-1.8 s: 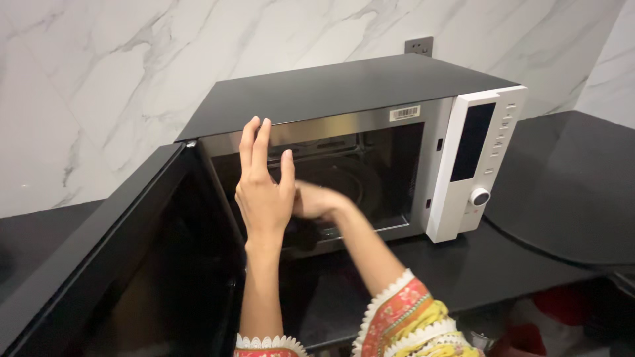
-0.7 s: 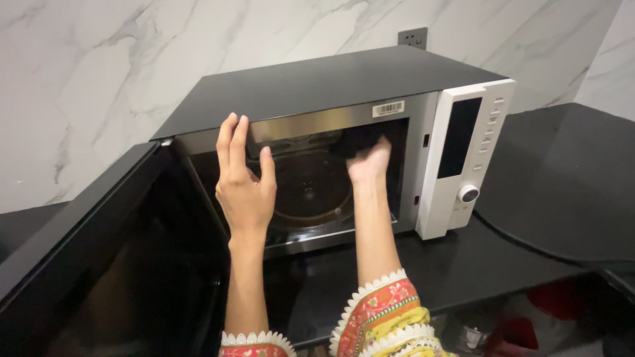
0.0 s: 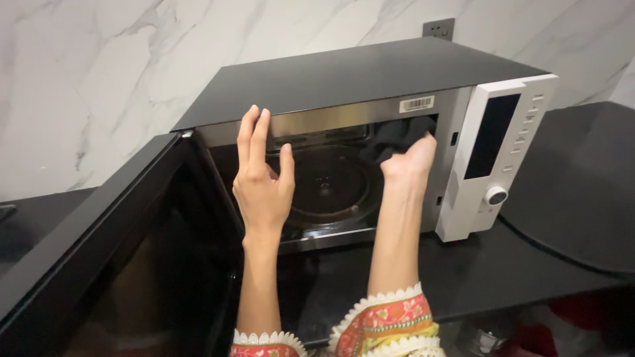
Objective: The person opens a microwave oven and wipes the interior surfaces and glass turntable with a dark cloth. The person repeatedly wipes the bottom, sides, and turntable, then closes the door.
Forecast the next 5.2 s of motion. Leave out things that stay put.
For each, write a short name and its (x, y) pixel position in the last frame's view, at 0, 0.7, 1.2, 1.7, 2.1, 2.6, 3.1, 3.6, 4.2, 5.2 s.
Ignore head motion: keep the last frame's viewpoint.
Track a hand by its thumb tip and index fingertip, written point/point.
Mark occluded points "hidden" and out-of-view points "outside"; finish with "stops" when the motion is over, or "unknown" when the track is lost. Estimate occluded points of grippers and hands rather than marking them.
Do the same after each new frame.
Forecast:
black cloth: (397, 137) (396, 133) (398, 133) (392, 123) (393, 129) (388, 129) (481, 85) (299, 110) (299, 104) (301, 116)
left hand: (284, 147)/(264, 111) (285, 150)/(263, 111) (287, 151)/(266, 113) (286, 152)/(264, 113) (287, 154)/(263, 115) (284, 154)/(259, 115) (280, 152)/(253, 112) (278, 155)/(253, 117) (283, 153)/(256, 114) (282, 154)/(251, 115)
right hand: (414, 114)/(420, 134) (411, 122)/(418, 131) (442, 113)/(417, 121) (431, 99)/(409, 85) (422, 100)/(408, 105) (427, 100)/(392, 105) (453, 96)/(477, 67) (311, 154)/(299, 102) (314, 149)/(307, 103) (323, 149)/(302, 107)

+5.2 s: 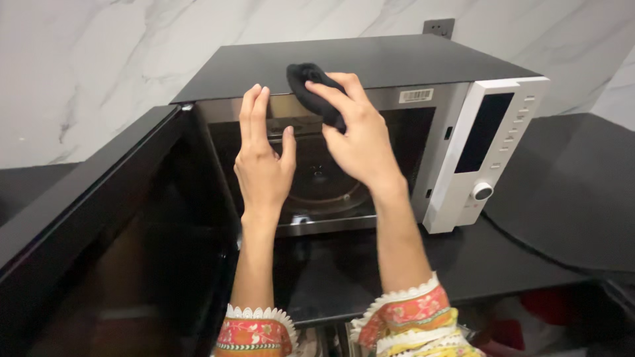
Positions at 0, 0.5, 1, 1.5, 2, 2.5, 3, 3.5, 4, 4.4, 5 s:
black cloth: (312, 91) (315, 165) (315, 173) (319, 205) (307, 183) (325, 162) (349, 177) (303, 204) (301, 175) (338, 173) (269, 182)
left hand: (288, 129)/(262, 88) (286, 129)/(266, 90) (271, 165)/(251, 165) (274, 195)/(259, 186) (269, 192)/(263, 191) (266, 195)/(264, 195) (265, 195)/(265, 195) (266, 196)/(264, 196) (266, 196)/(261, 196) (267, 196)/(264, 197) (269, 195)/(260, 189)
right hand: (329, 125)/(314, 82) (323, 182)/(309, 158) (314, 184)/(318, 168) (324, 210)/(315, 200) (309, 197)/(306, 179) (333, 170)/(324, 159) (355, 187)/(346, 172) (321, 209)/(300, 203) (316, 191)/(306, 177) (357, 183)/(345, 174) (291, 190)/(271, 183)

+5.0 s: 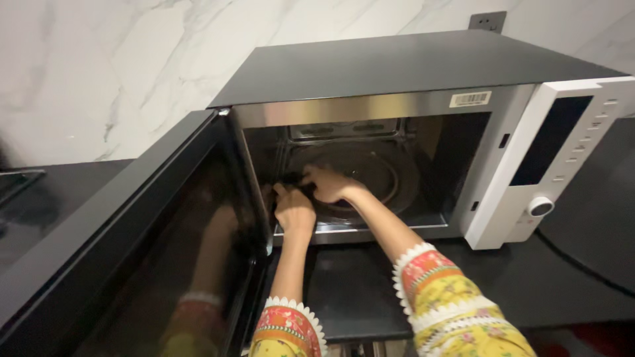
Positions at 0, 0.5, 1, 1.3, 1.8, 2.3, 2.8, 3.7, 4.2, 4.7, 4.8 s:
black cloth: (300, 183) (371, 174) (328, 156) (302, 176) (369, 160) (313, 174) (374, 173) (347, 197) (356, 210) (376, 211) (361, 211)
left hand: (299, 197)/(290, 191) (300, 199)/(293, 198) (301, 199)/(293, 195) (297, 194)/(288, 190) (292, 196)/(287, 196) (277, 199)/(272, 196) (298, 196)/(298, 198) (297, 194)/(295, 197) (303, 189)/(295, 197) (307, 189)/(293, 194) (308, 193)/(296, 194)
right hand: (322, 193)/(302, 185) (393, 185)/(375, 177) (342, 161)/(332, 150) (327, 185)/(304, 176) (386, 167)/(371, 157) (332, 187)/(312, 174) (394, 185)/(377, 171) (379, 207)/(344, 201) (389, 222)/(353, 214) (398, 223)/(376, 208) (381, 228)/(358, 212)

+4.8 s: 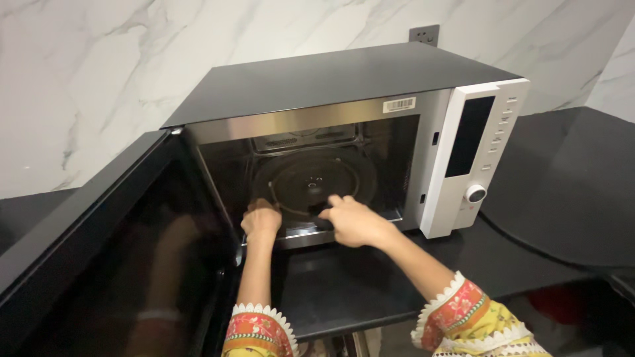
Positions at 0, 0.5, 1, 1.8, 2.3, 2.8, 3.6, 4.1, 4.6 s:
black cloth: (322, 216) (354, 207) (363, 197) (360, 200) (319, 215) (335, 211) (339, 208) (360, 198) (316, 217)
right hand: (342, 230)/(321, 217) (366, 213)/(352, 202) (375, 205)/(357, 196) (374, 207)/(359, 198) (341, 224)/(318, 214) (354, 222)/(337, 211) (359, 218)/(343, 209) (374, 204)/(357, 196) (339, 225)/(320, 215)

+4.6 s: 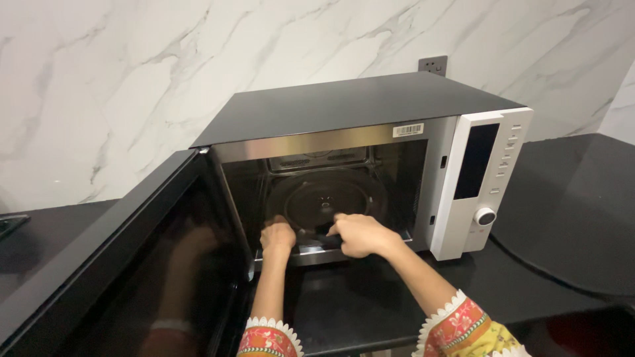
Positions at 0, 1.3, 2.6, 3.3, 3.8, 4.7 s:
black cloth: (328, 236) (363, 226) (303, 237) (332, 235) (352, 230) (341, 230)
right hand: (350, 244)/(332, 234) (381, 234)/(366, 223) (321, 250)/(307, 236) (350, 245)/(330, 236) (372, 236)/(351, 230) (361, 239)/(341, 229)

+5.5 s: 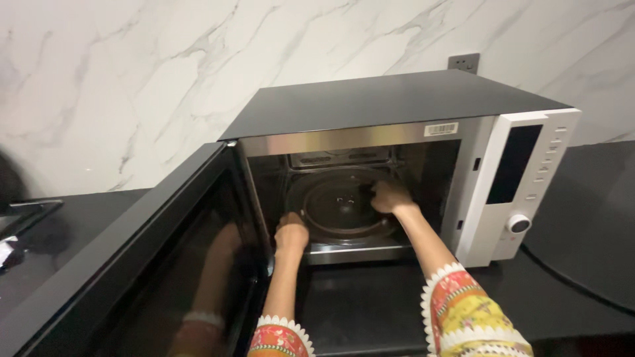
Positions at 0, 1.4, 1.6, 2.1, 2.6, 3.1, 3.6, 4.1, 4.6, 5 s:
black cloth: (368, 194) (333, 211) (337, 224) (355, 186) (303, 209) (367, 199) (315, 195) (358, 218) (357, 176) (304, 191)
right hand: (378, 200)/(375, 193) (345, 228)/(335, 214) (354, 237)/(333, 224) (363, 192)/(357, 185) (323, 224)/(302, 210) (383, 211)/(369, 195) (328, 203)/(315, 192) (384, 230)/(357, 220) (368, 183)/(364, 177) (321, 201)/(308, 192)

